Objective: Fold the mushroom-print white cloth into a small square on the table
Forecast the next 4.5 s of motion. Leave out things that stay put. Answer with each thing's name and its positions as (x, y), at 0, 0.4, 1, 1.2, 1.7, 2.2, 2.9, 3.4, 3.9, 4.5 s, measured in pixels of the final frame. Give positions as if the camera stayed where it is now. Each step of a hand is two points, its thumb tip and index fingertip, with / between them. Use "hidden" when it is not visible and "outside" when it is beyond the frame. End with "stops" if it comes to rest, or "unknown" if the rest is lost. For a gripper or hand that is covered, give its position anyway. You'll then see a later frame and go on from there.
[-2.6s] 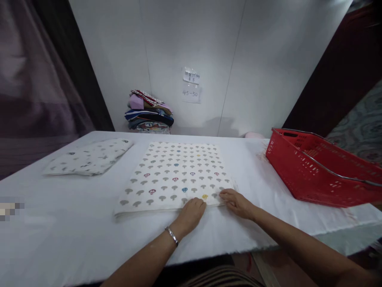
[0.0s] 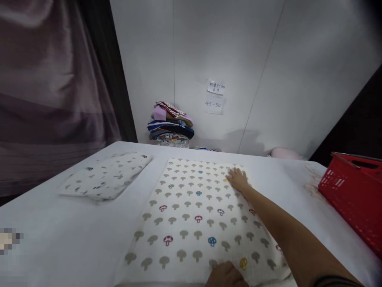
mushroom-print white cloth: (199, 207) (199, 208) (201, 205) (204, 206) (206, 210) (209, 212) (208, 213) (210, 210) (216, 220) (211, 220)
left hand: (238, 276)/outside (233, 275)/(236, 284) (235, 280)/outside (237, 279)/(246, 279) (237, 278)/(245, 265) (253, 277)/(253, 282) (252, 278)/(253, 283) outside (195, 284)/outside (120, 286)/(124, 266)
right hand: (226, 176)/(228, 170) (232, 173)/(234, 170) (288, 254)/(276, 236) (297, 284)/(278, 259) (278, 279)/(266, 268) (282, 280)/(268, 272) (288, 285)/(275, 285) outside/(260, 282) outside outside

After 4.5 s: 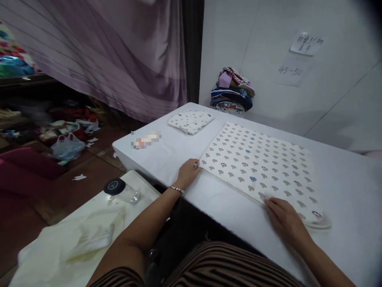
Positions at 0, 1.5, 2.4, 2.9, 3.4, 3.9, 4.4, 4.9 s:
mushroom-print white cloth: (256, 161) (255, 160) (257, 159) (254, 158) (253, 159) (249, 159) stops
left hand: (198, 168)/(199, 162) (195, 166)/(196, 168) (211, 164)/(210, 155) (212, 166)/(212, 158) (221, 163)/(221, 154) (220, 165)/(222, 155) stops
right hand: (269, 209)/(259, 203) (252, 200)/(247, 194) (251, 197)/(244, 191) (295, 206)/(294, 195) (256, 171)/(254, 163) (243, 136)/(246, 134) (245, 133)/(248, 132) (223, 127)/(225, 125)

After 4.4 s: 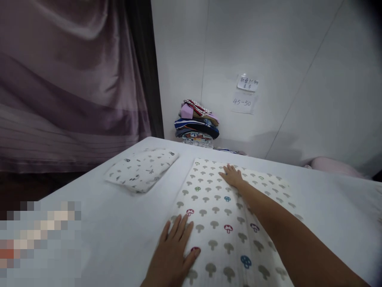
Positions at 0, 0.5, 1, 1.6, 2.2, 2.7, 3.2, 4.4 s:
mushroom-print white cloth: (235, 213) (232, 212) (232, 214) (233, 212) (233, 212) (232, 213) (232, 212) (250, 233)
left hand: (195, 249)/(195, 223) (195, 249)/(195, 224) (193, 248)/(194, 224) (189, 246)/(193, 224) (190, 248)/(194, 223) (190, 250)/(194, 223) (192, 246)/(195, 222) outside
right hand: (220, 172)/(223, 167) (193, 169)/(196, 164) (194, 170)/(195, 165) (236, 174)/(238, 168) (253, 176)/(255, 171) (260, 177)/(262, 173) (271, 186)/(269, 181) outside

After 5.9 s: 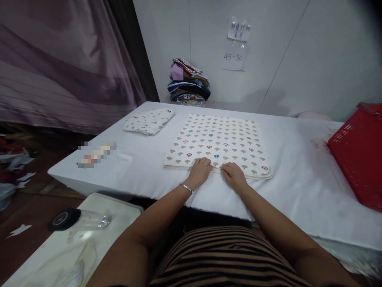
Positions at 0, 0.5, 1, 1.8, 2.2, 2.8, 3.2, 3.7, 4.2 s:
left hand: (210, 168)/(211, 172) (210, 170)/(212, 173) (210, 169)/(213, 169) (211, 167)/(212, 170) (211, 167)/(212, 169) (210, 168)/(212, 170) (222, 169)/(222, 172) (226, 170)/(226, 173) (233, 170)/(234, 173)
right hand: (223, 169)/(218, 170) (224, 172)/(217, 171) (220, 169)/(215, 170) (251, 174)/(246, 174) (247, 172)/(243, 174) (249, 176)/(243, 175) (250, 176)/(243, 173) (261, 177)/(254, 174) (263, 174)/(256, 172)

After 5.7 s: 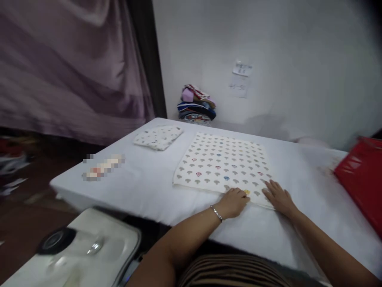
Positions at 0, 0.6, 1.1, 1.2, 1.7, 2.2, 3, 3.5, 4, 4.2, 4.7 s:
left hand: (244, 204)/(250, 205) (192, 189)/(198, 187) (176, 179)/(176, 186) (175, 180)/(176, 186) (172, 181)/(172, 183) (169, 182)/(170, 183) (169, 180)/(171, 178) (179, 174)/(181, 167) (188, 174)/(184, 167) (193, 169)/(190, 161) (194, 164)/(191, 158)
right hand: (264, 192)/(261, 186) (243, 197)/(237, 184) (229, 199)/(226, 188) (229, 199)/(226, 188) (228, 198)/(224, 188) (225, 198)/(221, 188) (257, 198)/(253, 189) (263, 198)/(260, 188) (259, 188)/(259, 180) (253, 179)/(253, 171) (252, 178)/(250, 168)

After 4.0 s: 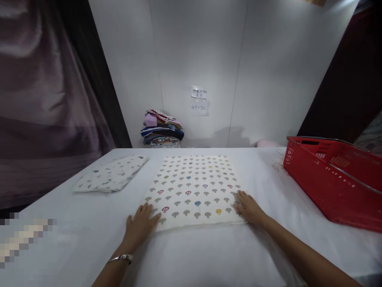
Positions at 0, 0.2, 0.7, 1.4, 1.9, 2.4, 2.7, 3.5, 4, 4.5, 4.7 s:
left hand: (157, 214)/(153, 204) (163, 204)/(160, 195) (164, 198)/(161, 191) (166, 183)/(159, 177) (165, 184)/(159, 178) (164, 185)/(158, 179) (165, 185)/(158, 179) (167, 184)/(160, 178) (168, 182)/(161, 177) (174, 186)/(171, 185) (197, 202)/(193, 195)
right hand: (235, 204)/(234, 194) (228, 195)/(228, 186) (228, 195)/(224, 183) (222, 183)/(223, 175) (219, 165)/(222, 162) (217, 160)/(220, 157) (209, 158)/(213, 155) (189, 163)/(191, 160) (231, 181)/(231, 175) (250, 210)/(249, 192) (249, 205)/(250, 192)

